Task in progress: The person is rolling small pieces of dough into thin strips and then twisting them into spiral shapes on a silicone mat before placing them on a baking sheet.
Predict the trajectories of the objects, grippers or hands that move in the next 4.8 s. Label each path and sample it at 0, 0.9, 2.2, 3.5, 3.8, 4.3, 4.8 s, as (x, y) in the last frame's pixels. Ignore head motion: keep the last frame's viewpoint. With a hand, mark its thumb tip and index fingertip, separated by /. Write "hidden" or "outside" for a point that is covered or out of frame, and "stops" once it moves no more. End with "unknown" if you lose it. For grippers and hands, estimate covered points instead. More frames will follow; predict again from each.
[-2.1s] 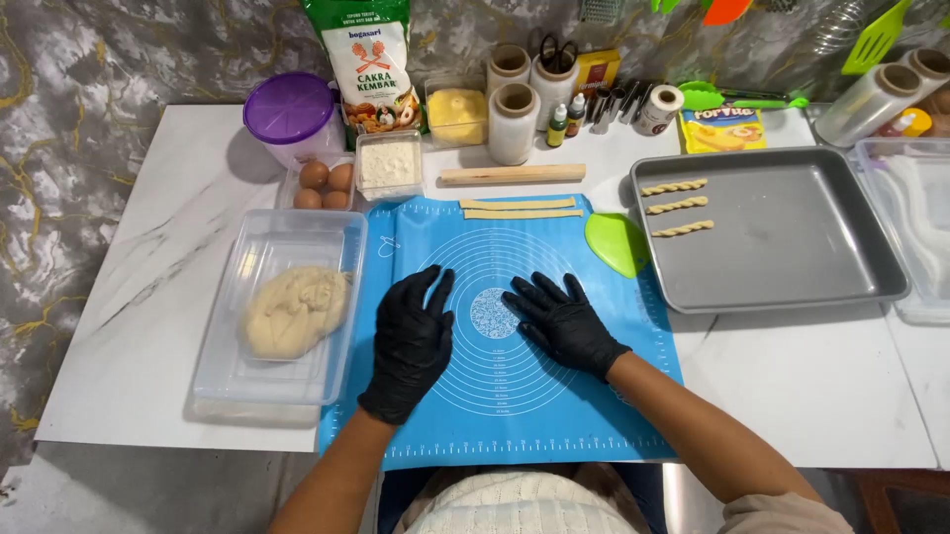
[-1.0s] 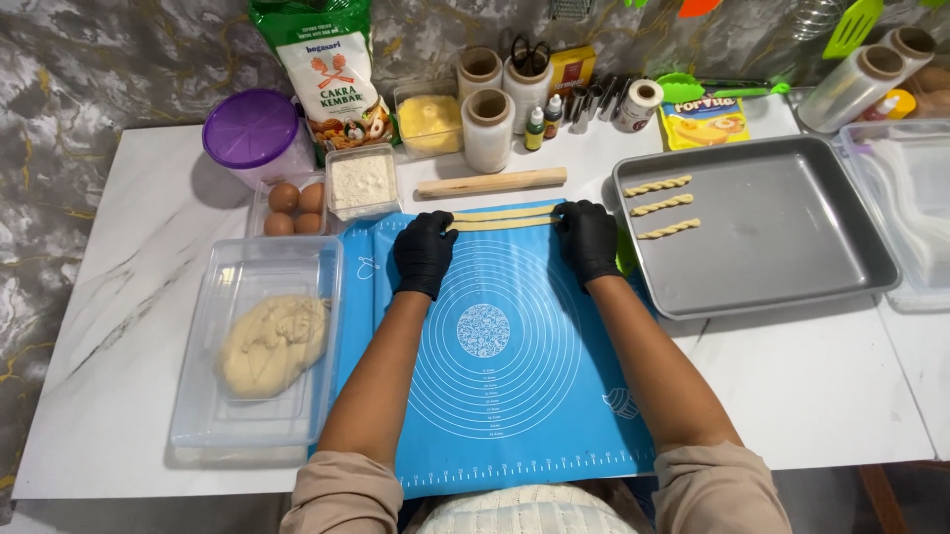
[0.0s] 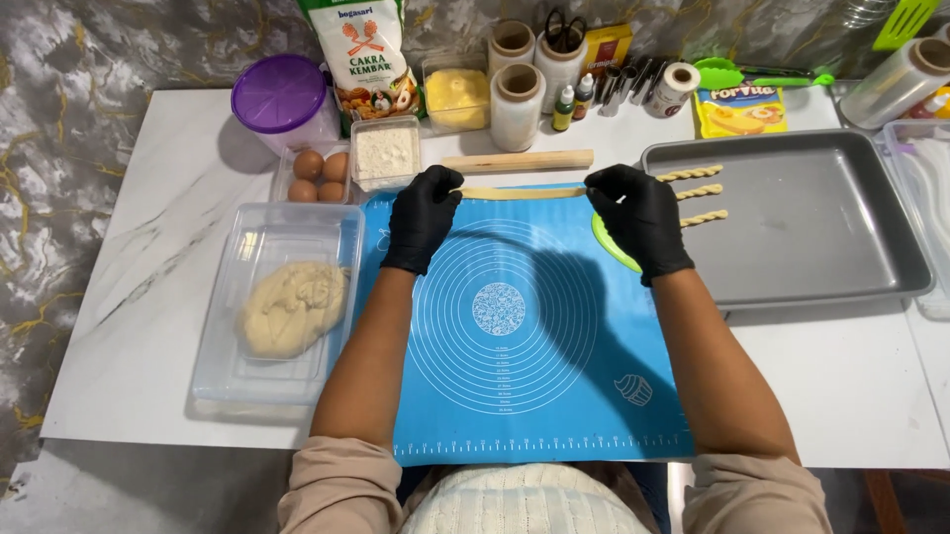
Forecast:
pale dough strip: (521, 193) (518, 328) (506, 325) (519, 295) (499, 295) (477, 292) (488, 303)
left hand: (458, 191)/(460, 178) (456, 324)/(463, 290) (515, 380)/(507, 332) (500, 370)/(485, 320) (507, 404)/(488, 352) (503, 451)/(497, 380) (478, 404)/(471, 356)
right hand: (591, 193)/(588, 178) (579, 343)/(573, 314) (523, 327)/(530, 283) (498, 345)/(483, 308) (484, 324)/(466, 288) (444, 309)/(432, 269) (494, 285)/(484, 242)

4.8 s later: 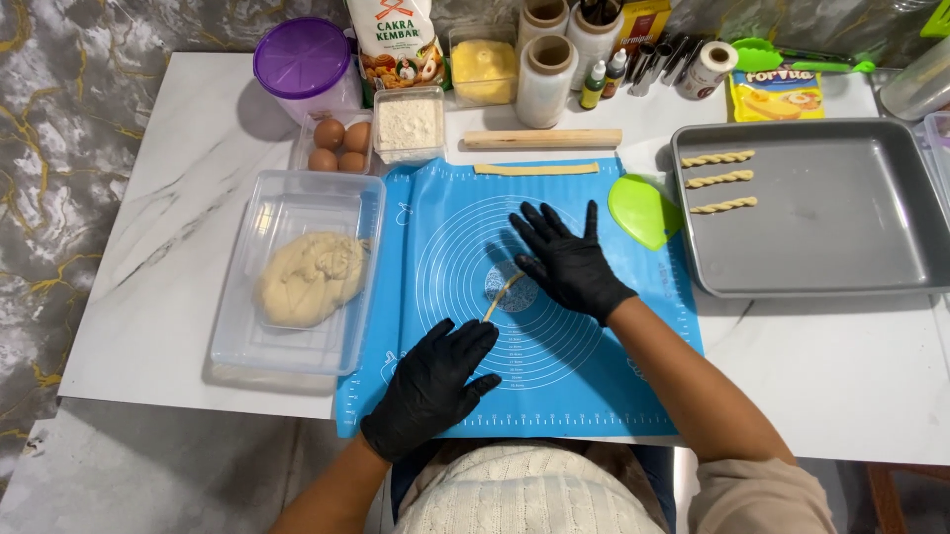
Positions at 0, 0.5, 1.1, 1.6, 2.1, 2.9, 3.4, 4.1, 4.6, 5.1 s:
pale dough strip: (515, 277) (542, 261) (536, 267) (531, 274) (523, 283) (550, 240) (543, 244) (530, 278) (519, 287) (516, 286)
left hand: (500, 379)/(495, 331) (553, 301)/(533, 252) (567, 350)/(553, 292) (548, 343)/(530, 285) (558, 375)/(541, 307) (569, 296)/(550, 241) (581, 317)/(561, 260) (511, 367)/(491, 311) (510, 392)/(483, 335) (493, 400)/(471, 343)
right hand: (518, 262)/(509, 218) (551, 293)/(548, 255) (535, 251)/(518, 222) (545, 297)/(526, 265) (517, 271)/(498, 240) (559, 260)/(546, 231) (533, 224)/(511, 204) (534, 317)/(510, 290) (497, 346)/(473, 312) (501, 345)/(476, 309)

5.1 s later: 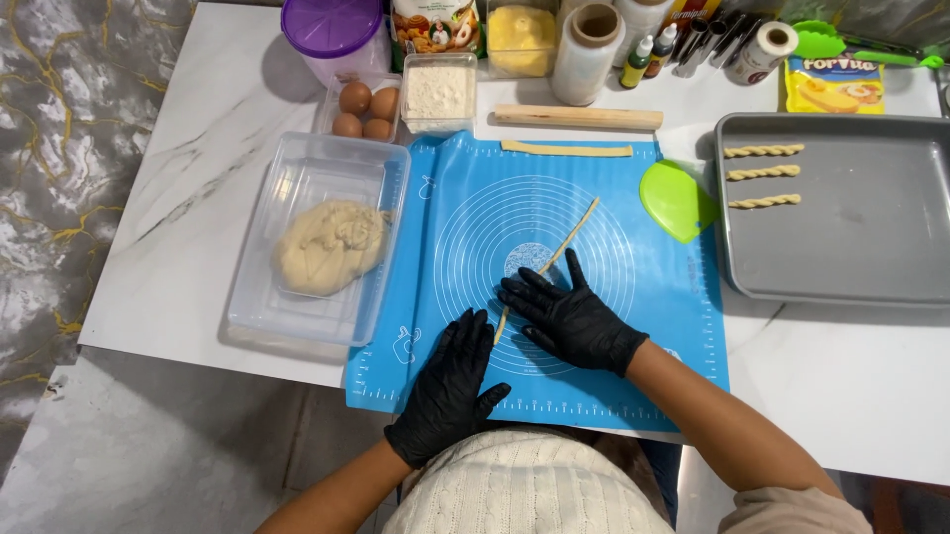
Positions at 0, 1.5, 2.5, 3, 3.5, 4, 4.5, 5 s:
pale dough strip: (543, 271) (537, 277) (535, 269) (542, 256) (537, 265) (545, 261) (543, 262) (547, 238)
left hand: (511, 385)/(493, 326) (521, 325)/(490, 272) (561, 411)/(578, 360) (541, 378)/(535, 317) (564, 402)/(570, 338) (520, 371)/(556, 363) (540, 341)/(544, 347) (546, 298)/(560, 281)
right hand: (522, 330)/(499, 291) (590, 261)/(574, 227) (524, 243)/(506, 207) (576, 238)/(561, 200) (527, 221)/(508, 190) (567, 194)/(545, 170) (538, 190)/(548, 182) (544, 185)/(538, 165)

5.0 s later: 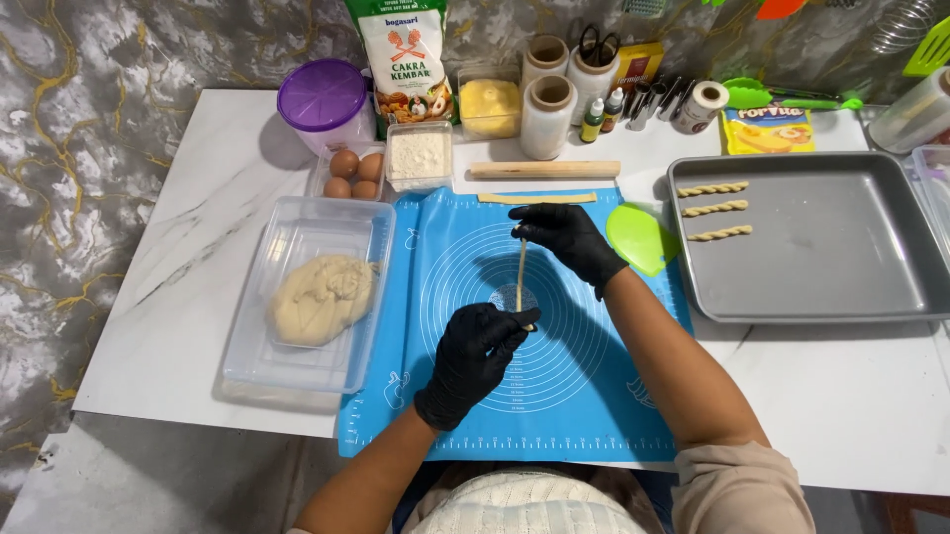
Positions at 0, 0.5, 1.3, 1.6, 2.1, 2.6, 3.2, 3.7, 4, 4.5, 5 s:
pale dough strip: (521, 277) (541, 266) (548, 248) (561, 253) (576, 254) (573, 251) (556, 246) (554, 248) (557, 255) (555, 259) (561, 264)
left hand: (523, 332)/(534, 315) (536, 246)/(545, 233) (548, 235)/(555, 201) (562, 244)/(566, 205) (564, 242)/(574, 218) (559, 240)/(572, 216) (551, 262)/(554, 206) (565, 249)/(555, 188) (547, 254)/(553, 218) (543, 256)/(539, 215) (548, 248)/(544, 233)
right hand: (516, 231)/(509, 213) (536, 238)/(536, 223) (548, 232)/(558, 210) (564, 232)/(576, 210) (584, 224)/(599, 195) (578, 262)/(553, 261) (573, 274)/(572, 250) (580, 277)/(577, 257) (572, 283)/(576, 256) (584, 286)/(586, 261) (594, 281)/(596, 258)

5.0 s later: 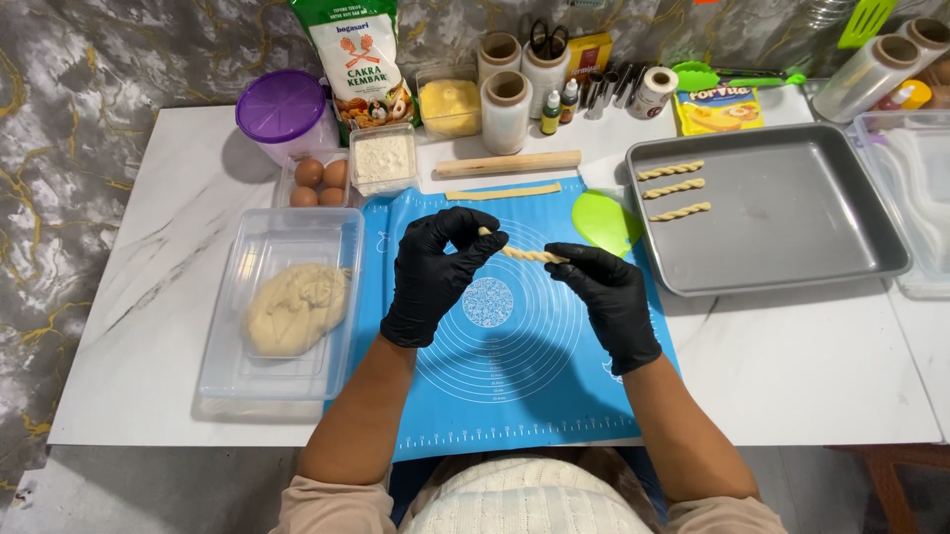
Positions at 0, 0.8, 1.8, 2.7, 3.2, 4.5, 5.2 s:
pale dough strip: (522, 252) (530, 269) (536, 280) (532, 283) (540, 285) (700, 241) (702, 225)
left hand: (507, 238)/(502, 223) (502, 262)/(500, 248) (503, 282)/(501, 268) (499, 282)/(498, 268) (504, 287)/(503, 270) (656, 246)/(656, 239) (666, 224)/(668, 225)
right hand: (557, 267)/(557, 245) (578, 264)/(573, 246) (566, 281)/(569, 262) (568, 289)/(566, 269) (578, 291)/(579, 268) (720, 243)/(728, 225) (718, 231)/(721, 214)

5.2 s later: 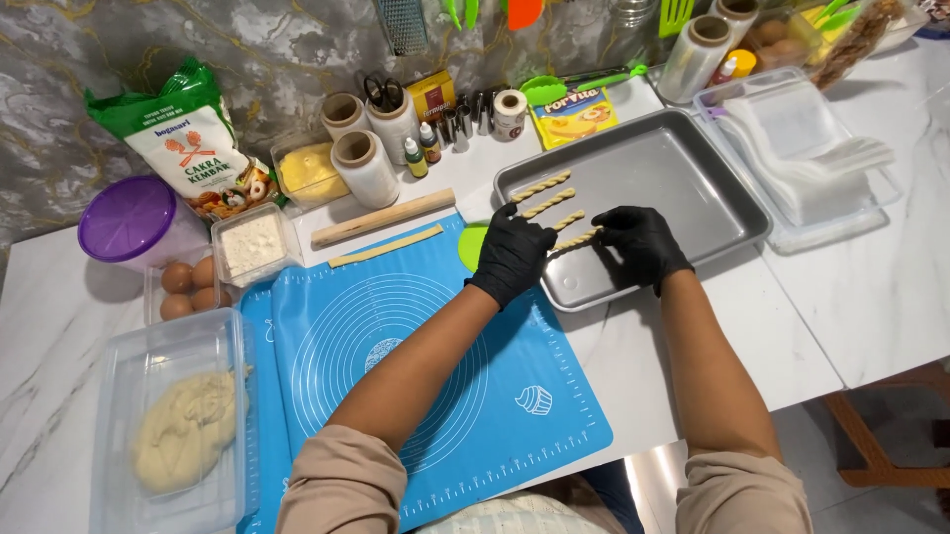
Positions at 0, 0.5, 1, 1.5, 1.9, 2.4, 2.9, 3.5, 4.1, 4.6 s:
left hand: (545, 245)/(545, 246) (550, 245)/(549, 243) (538, 238)/(537, 247) (534, 230)/(539, 235) (547, 259)/(537, 247) (536, 222)/(534, 235) (534, 225)/(535, 235) (483, 225)/(490, 217) (443, 269)/(449, 245) (458, 260)/(444, 244)
right hand: (593, 241)/(592, 223) (592, 240)/(590, 226) (595, 243)/(592, 227) (603, 240)/(596, 225) (597, 234)/(591, 223) (599, 238)/(597, 229) (600, 239)/(595, 226) (528, 276)/(523, 264) (465, 281)/(474, 229) (447, 306)/(466, 238)

